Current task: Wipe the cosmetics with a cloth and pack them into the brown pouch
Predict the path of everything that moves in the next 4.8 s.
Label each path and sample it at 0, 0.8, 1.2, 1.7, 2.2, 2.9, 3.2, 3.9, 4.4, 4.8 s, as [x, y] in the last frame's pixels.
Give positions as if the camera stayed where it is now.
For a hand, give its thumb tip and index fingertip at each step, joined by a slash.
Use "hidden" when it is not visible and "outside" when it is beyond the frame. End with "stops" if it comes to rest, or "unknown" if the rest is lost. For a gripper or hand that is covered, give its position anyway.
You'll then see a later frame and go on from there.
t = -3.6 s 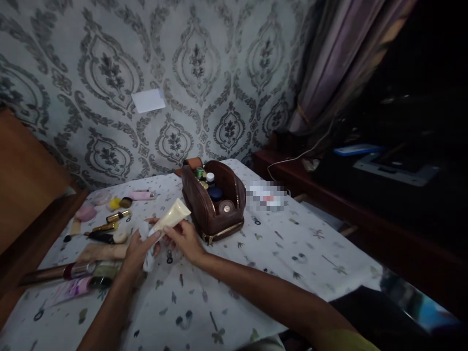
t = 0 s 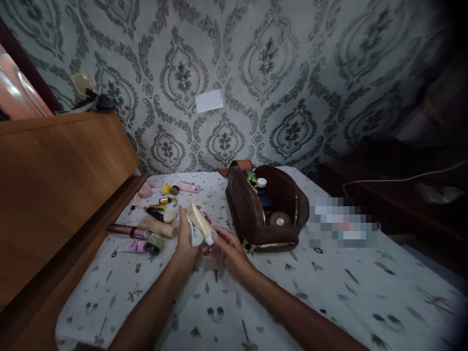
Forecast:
cream tube with white cap: [200, 223] [197, 227] [240, 205] [319, 156] [288, 164] hidden hidden hidden hidden hidden
white cloth: [195, 234] [203, 233] [209, 232] [270, 178] [268, 181] [267, 181] [267, 182] [266, 181] [269, 177] [266, 175]
right hand: [211, 235]/[206, 231] [209, 236]/[211, 225] [264, 213]/[265, 198] [335, 156]/[335, 142] [293, 162]/[290, 154] [272, 170]/[265, 169] [267, 171]/[264, 170] [266, 173]/[264, 173] [279, 173]/[269, 170] [279, 172]/[268, 170]

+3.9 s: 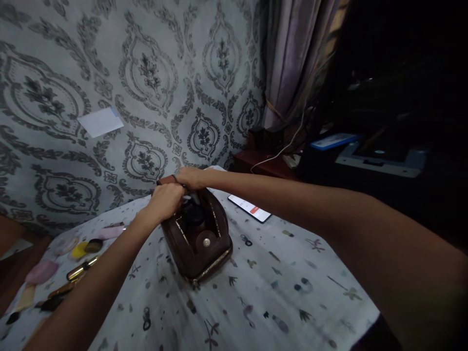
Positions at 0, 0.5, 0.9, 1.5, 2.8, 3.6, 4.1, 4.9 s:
white cloth: [186, 198] [187, 192] [182, 193] [140, 219] [58, 295] hidden hidden [112, 316]
clear jar with pink lid and gold band: [64, 248] [64, 248] [64, 248] [64, 248] [64, 248] hidden hidden [138, 293]
left hand: [180, 198]/[183, 197] [181, 199]/[187, 193] [182, 193]/[187, 190] [149, 216]/[150, 212] [43, 286]/[58, 273] [82, 236]/[72, 237] unknown
right hand: [185, 189]/[183, 189] [194, 185]/[187, 184] [194, 185]/[185, 185] [190, 184]/[183, 178] [94, 332]/[101, 321] [112, 313]/[119, 317] [103, 312]/[113, 307] [121, 326]/[137, 276]

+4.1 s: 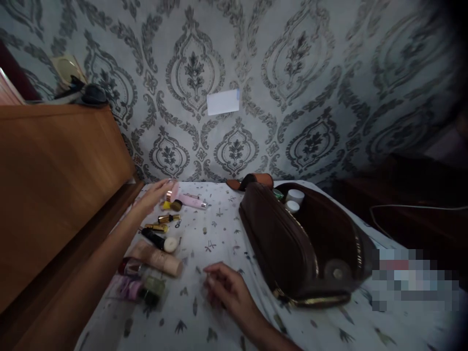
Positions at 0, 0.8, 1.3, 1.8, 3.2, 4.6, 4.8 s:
white cloth: hidden [233, 292] [213, 304] [213, 323] hidden [335, 325] [334, 326]
clear jar with pink lid and gold band: hidden [246, 285] [234, 315] [233, 290] [324, 308] [422, 208] [339, 182]
right hand: [208, 275]/[203, 272] [234, 305]/[238, 261] outside/[226, 286] [227, 327]/[242, 270] outside/[335, 262] [441, 203]/[392, 201] [335, 188]/[325, 173]

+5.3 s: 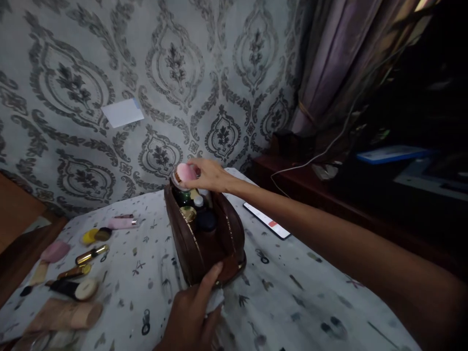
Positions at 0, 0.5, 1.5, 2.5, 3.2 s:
white cloth: [214, 300] [214, 301] [215, 299] [181, 298] [170, 249]
clear jar with pink lid and gold band: [184, 175] [191, 205] [188, 207] [186, 215] [186, 215]
left hand: [212, 302]/[217, 263] [214, 302]/[217, 263] [215, 301]/[219, 262] [189, 292]/[194, 274] [176, 247]/[171, 222]
right hand: [182, 186]/[185, 168] [191, 217]/[189, 204] [194, 217]/[178, 196] [229, 197]/[224, 190] unknown

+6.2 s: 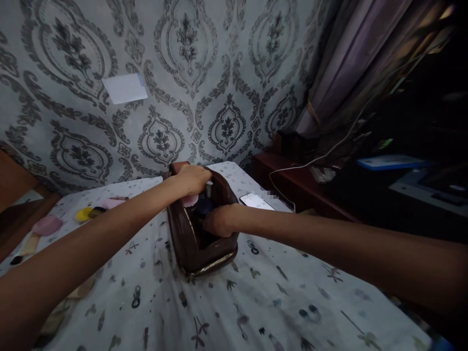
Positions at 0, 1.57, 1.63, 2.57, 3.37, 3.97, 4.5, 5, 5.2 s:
white cloth: hidden [203, 180] [203, 179] [168, 160] [90, 286] [102, 283] [101, 290] [76, 275] [7, 233]
left hand: [199, 184]/[205, 182] [194, 185]/[201, 183] [195, 185]/[202, 183] [175, 161]/[184, 156] [103, 279]/[112, 270] [102, 288]/[113, 282] [104, 293]/[110, 276] [73, 276]/[82, 266] [16, 237]/[28, 228]

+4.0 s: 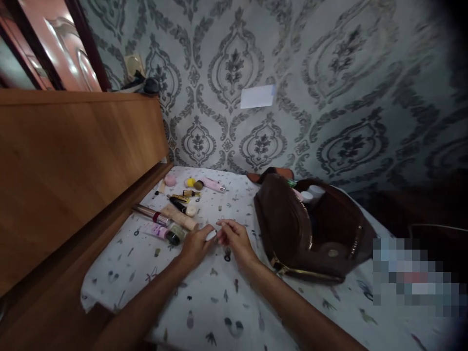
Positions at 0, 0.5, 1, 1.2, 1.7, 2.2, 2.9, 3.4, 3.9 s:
white cloth: [214, 233] [211, 237] [200, 219] [170, 177] [174, 179] [188, 194] [227, 236] [217, 241] [217, 248]
round pink jar: [170, 179] [170, 179] [170, 179] hidden hidden hidden [232, 242] stops
left hand: [210, 236]/[215, 237] [209, 240]/[214, 232] [200, 218]/[203, 215] [173, 180]/[176, 178] [179, 180]/[175, 177] unknown
right hand: [219, 221]/[216, 226] [212, 226]/[210, 234] [212, 225]/[209, 229] [212, 225]/[209, 229] [214, 226]/[210, 231] [214, 230]/[218, 215] [227, 251]/[232, 232] [223, 251]/[231, 229] [229, 252]/[234, 227]

